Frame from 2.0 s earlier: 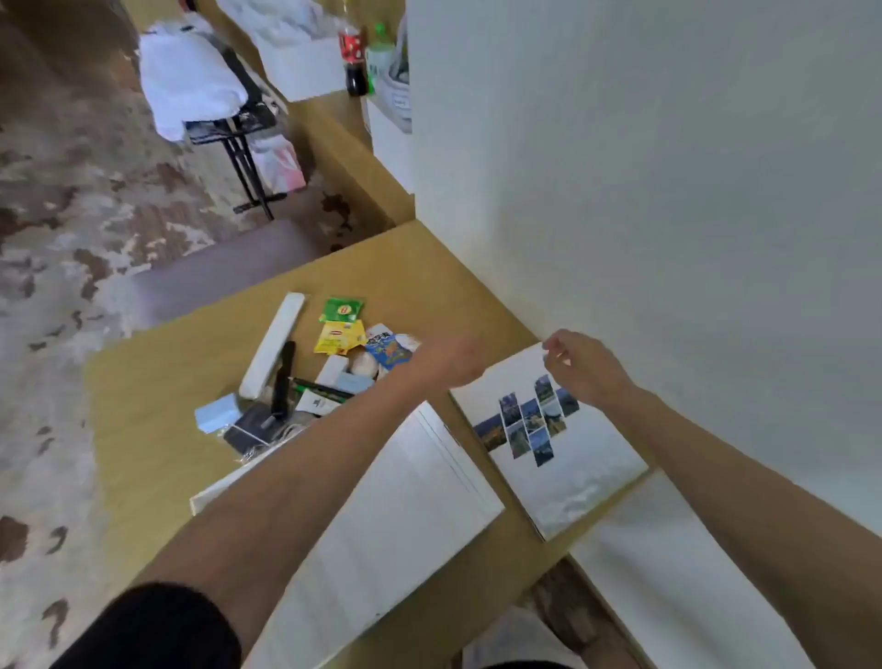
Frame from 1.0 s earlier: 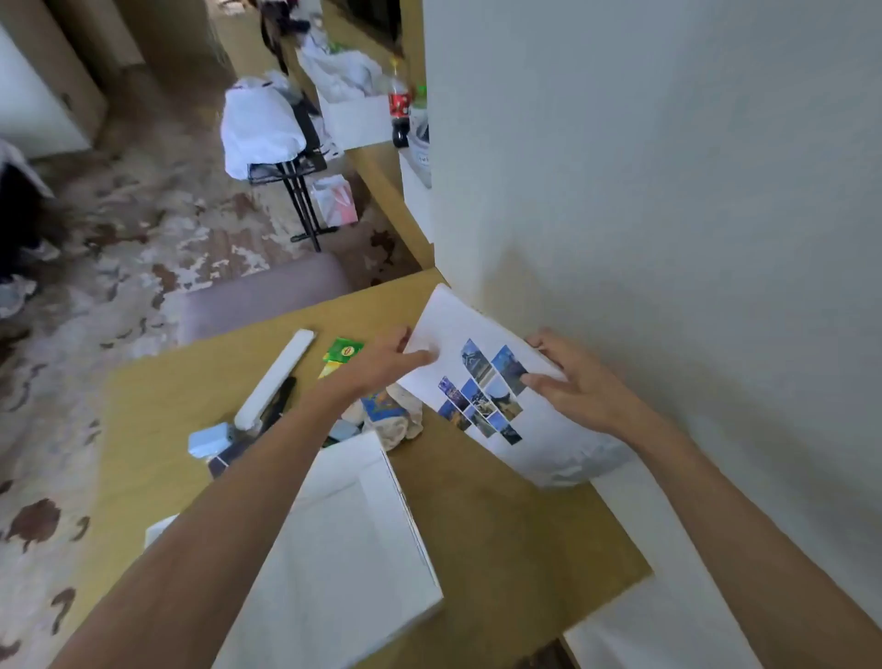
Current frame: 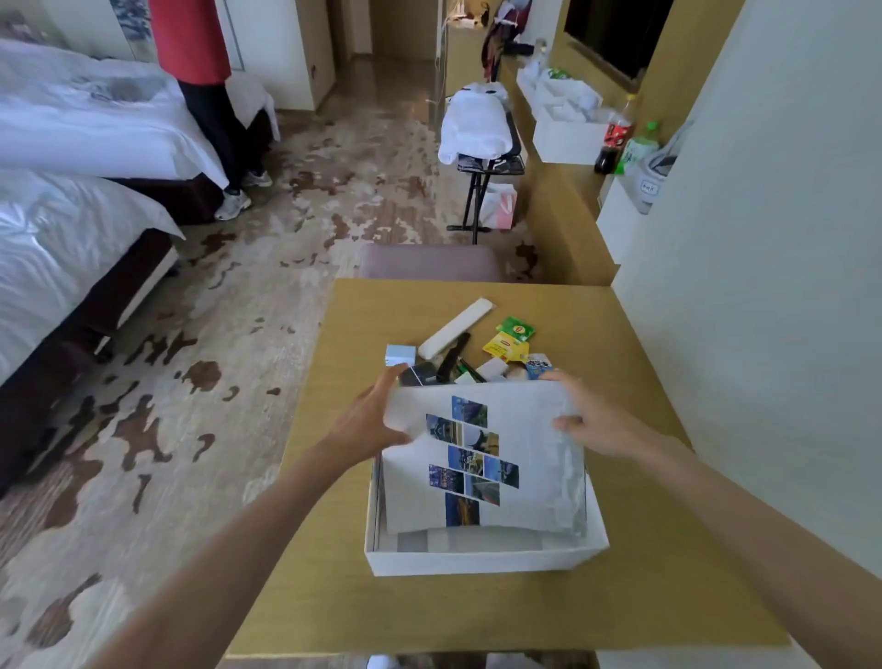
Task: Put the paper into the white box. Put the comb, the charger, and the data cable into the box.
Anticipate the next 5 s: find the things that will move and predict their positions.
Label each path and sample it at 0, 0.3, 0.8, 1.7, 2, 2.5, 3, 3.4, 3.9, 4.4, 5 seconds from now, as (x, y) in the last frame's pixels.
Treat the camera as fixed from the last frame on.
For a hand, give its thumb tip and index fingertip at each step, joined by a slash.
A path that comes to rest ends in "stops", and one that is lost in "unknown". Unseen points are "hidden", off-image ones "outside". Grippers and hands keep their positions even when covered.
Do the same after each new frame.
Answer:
white paper with photo collage: (482, 458) (478, 484) (473, 492) (475, 472) stops
small light blue box: (505, 386) (505, 386) (505, 386) (497, 382) (514, 368) (569, 366) (531, 393) (474, 490) (457, 531) (457, 552) (457, 552)
small white box: (492, 368) (492, 368) (492, 368) (492, 368) (492, 368) (502, 367) (475, 386) (430, 516) (413, 535) (400, 546) (400, 546)
left hand: (412, 438)/(406, 367) (402, 437)/(420, 408) (414, 476)/(431, 440) (460, 373)/(466, 376) (473, 364)/(474, 363) (508, 373)/(493, 360) (488, 399)/(477, 376) (430, 524)/(439, 490) (407, 531)/(404, 508) (419, 500)/(430, 495) (391, 367)/(403, 366)
right hand: (553, 420)/(538, 380) (544, 430)/(535, 413) (516, 491)/(504, 445) (500, 389)/(505, 377) (511, 368)/(521, 364) (569, 348)/(565, 356) (525, 381)/(525, 377) (470, 504)/(466, 483) (446, 539)/(445, 528) (442, 520)/(436, 516) (459, 363)/(453, 363)

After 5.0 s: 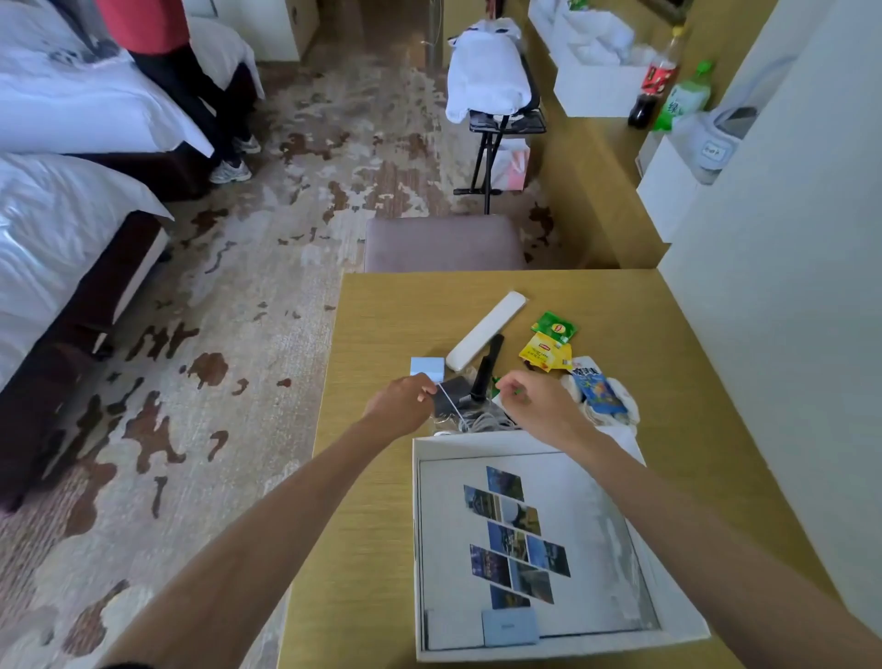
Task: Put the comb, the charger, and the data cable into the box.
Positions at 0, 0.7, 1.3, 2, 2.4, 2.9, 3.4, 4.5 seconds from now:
small light blue box: (427, 368) (429, 367) (437, 363) (555, 563) hidden hidden hidden (559, 613)
black comb: (488, 367) (486, 371) (482, 333) (580, 477) (566, 492) (526, 537) (505, 574) (505, 574)
left hand: (423, 397)/(436, 392) (433, 376)/(422, 354) (450, 368)/(434, 351) (571, 583)/(554, 539) (553, 611)/(549, 605) (488, 549)/(500, 548) (411, 453)/(433, 452) (451, 406)/(449, 370)
right hand: (505, 392)/(497, 391) (494, 362)/(482, 357) (486, 338)/(492, 335) (600, 500)/(598, 513) (605, 517)/(606, 528) (555, 555)/(564, 574) (501, 577)/(498, 575) (509, 412)/(518, 395)

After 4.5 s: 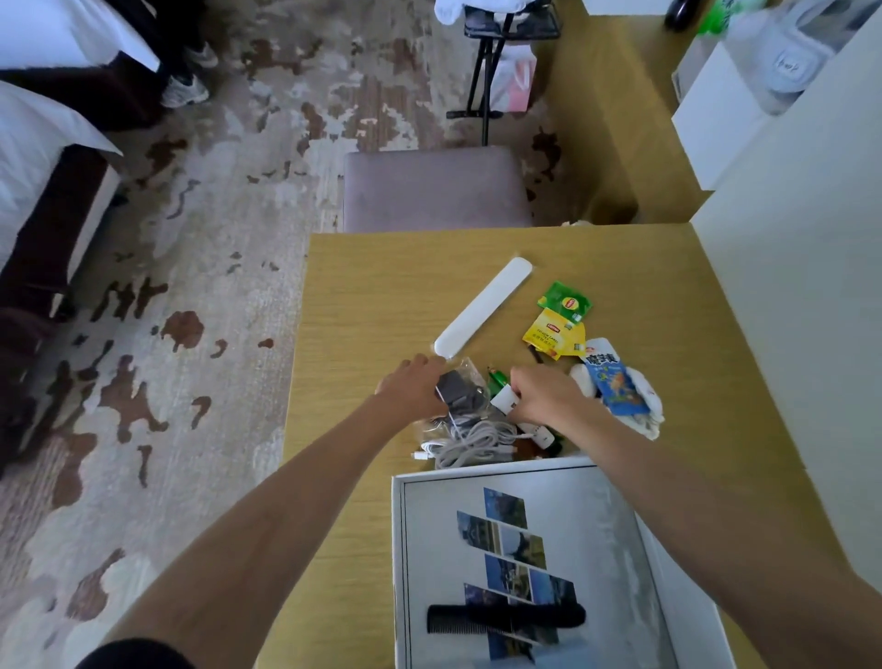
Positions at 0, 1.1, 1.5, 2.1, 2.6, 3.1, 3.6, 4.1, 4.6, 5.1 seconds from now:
black charger in clear bag: (459, 392) (401, 390) (424, 460) (480, 529) (482, 559) (474, 536) (456, 543) stops
white tube with black cap: (521, 414) (521, 423) (511, 417) (574, 455) (547, 539) (531, 596) (537, 631) stops
long green stick packet: (499, 381) (499, 381) (499, 381) (499, 381) (499, 381) (499, 381) (499, 381) (521, 393) (553, 369) (613, 380)
bunch of keys with brown tag: (531, 447) (531, 447) (531, 447) (531, 447) (531, 447) (531, 447) (531, 447) (531, 447) (532, 420) (550, 386)
left hand: (442, 408)/(439, 361) (422, 398)/(389, 357) (438, 450)/(416, 404) (492, 530)/(474, 471) (472, 547)/(479, 496) (464, 579)/(472, 501) (421, 505)/(433, 472) (463, 410)/(469, 382) (506, 403)/(515, 382) (531, 360)/(530, 375)
right hand: (511, 416)/(522, 398) (516, 413)/(519, 397) (521, 437)/(529, 427) (581, 491)/(579, 455) (573, 576)/(554, 535) (564, 629)/(543, 596) (544, 512)/(533, 511) (534, 403)/(527, 383) (544, 361)/(548, 364) (612, 387)/(599, 374)

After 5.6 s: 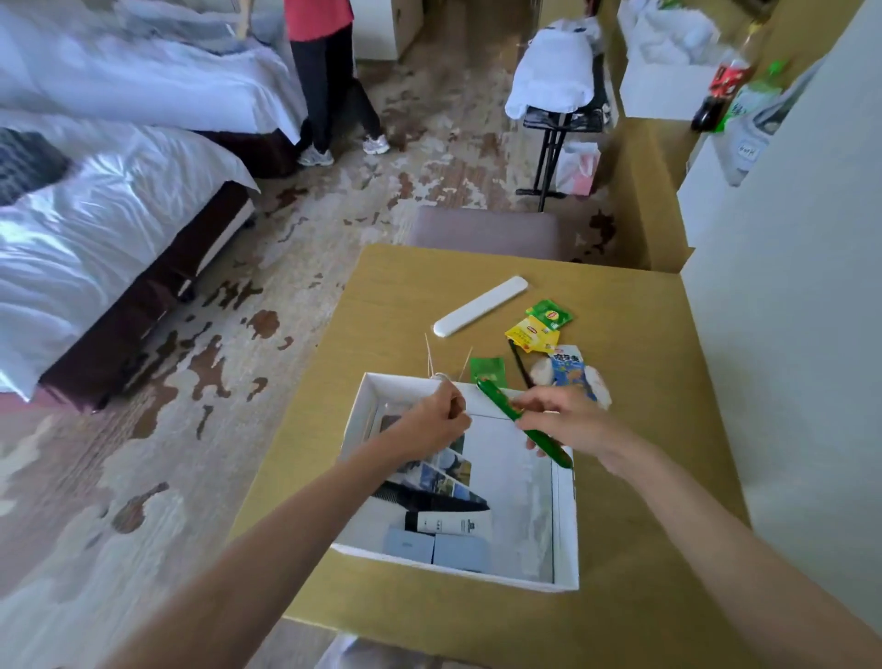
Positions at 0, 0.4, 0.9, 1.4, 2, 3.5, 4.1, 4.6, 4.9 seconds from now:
long green stick packet: (524, 422) (544, 472) (421, 494) (425, 507) stops
bunch of keys with brown tag: (478, 416) (466, 481) stops
green square tea packet: (487, 370) (487, 370) (487, 370) (487, 370) (483, 372) (525, 495) (523, 543) stops
small coiled white cable: hidden hidden hidden hidden (438, 383) (463, 374) (478, 444) (537, 457) (540, 438)
left hand: (466, 415)/(459, 410) (452, 486)/(477, 471) (370, 407)/(386, 403) (346, 379)/(364, 382) (434, 370)/(448, 354) (463, 391)/(457, 367) (467, 449)/(462, 431) (519, 462)/(525, 443) (519, 452)/(519, 428)
right hand: (514, 421)/(506, 413) (534, 473)/(534, 467) (434, 507)/(423, 496) (432, 449)/(424, 448) (482, 366)/(482, 352) (525, 476)/(510, 461) (527, 503)/(538, 492) (557, 439)/(551, 415) (555, 443)/(551, 426)

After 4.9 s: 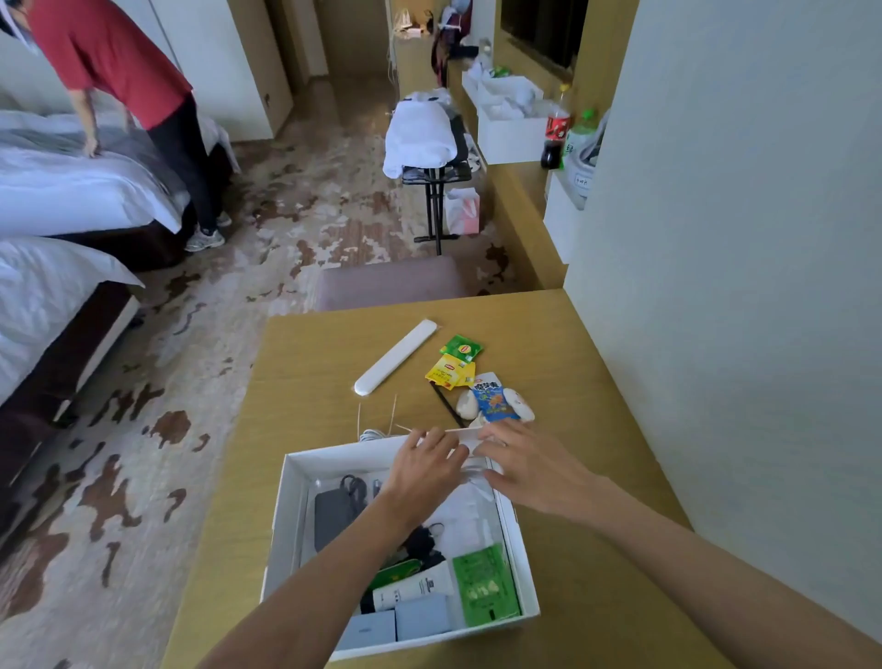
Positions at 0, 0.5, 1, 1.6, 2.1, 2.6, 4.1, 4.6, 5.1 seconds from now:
small coiled white cable: (473, 472) (433, 488) (430, 477) (435, 476) (456, 488) stops
white cable with twist tie: (335, 445) (335, 445) (335, 445) (335, 445) (335, 445) (335, 445) (333, 381) (370, 443) (379, 470)
large coiled white cable: (373, 435) (373, 435) (373, 435) (373, 435) (373, 435) (373, 435) (407, 354) (437, 471) (437, 486)
left hand: (459, 491)/(453, 468) (425, 502)/(426, 459) (429, 484)/(417, 476) (431, 480)/(423, 465) (395, 465)/(394, 443) (308, 418)/(320, 416) (333, 395)/(333, 399) (372, 451)/(357, 456) (368, 474)/(357, 475)
right hand: (487, 472)/(480, 457) (454, 482)/(460, 475) (475, 473)/(456, 462) (478, 468)/(459, 462) (457, 436)/(468, 436) (391, 406)/(391, 411) (398, 348)/(391, 348) (436, 483)/(436, 460) (444, 508)/(432, 467)

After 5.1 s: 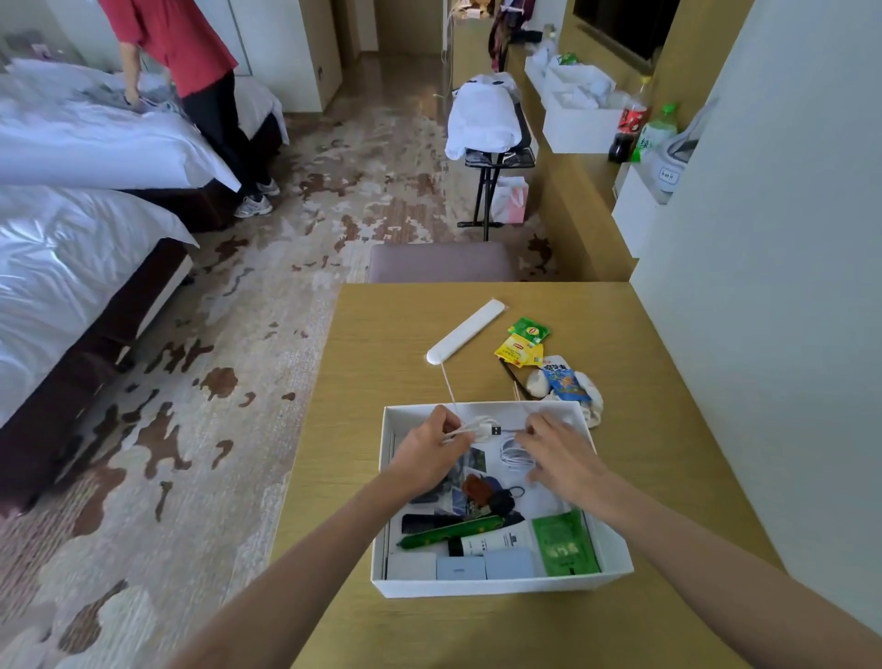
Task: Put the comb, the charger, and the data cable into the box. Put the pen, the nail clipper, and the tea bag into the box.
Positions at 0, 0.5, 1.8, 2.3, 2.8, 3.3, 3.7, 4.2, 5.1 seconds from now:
white cable with twist tie: (474, 429) (491, 445) (535, 451) (534, 440) (527, 443) stops
large coiled white cable: (517, 452) (521, 460) (547, 468) (538, 459) stops
long white flat case: (466, 331) (466, 331) (466, 331) (466, 331) (466, 331) (470, 322) (479, 333) (466, 335) (506, 559)
black pen: (517, 379) (517, 379) (517, 379) (517, 379) (517, 379) (511, 381) (514, 353) (521, 299) (498, 493)
left hand: (471, 430)/(459, 430) (488, 452)/(476, 446) (520, 502)/(526, 481) (538, 464)/(530, 454) (450, 371)/(456, 372) (445, 347)/(442, 334) (460, 359)/(453, 340) (439, 379)/(433, 344) (437, 562)/(457, 547)
right hand: (527, 472)/(516, 434) (552, 458)/(522, 443) (566, 435)/(560, 433) (565, 420)/(554, 416) (528, 365)/(522, 364) (513, 386)/(523, 385) (511, 356)/(518, 363) (525, 313)/(530, 333) (499, 510)/(522, 521)

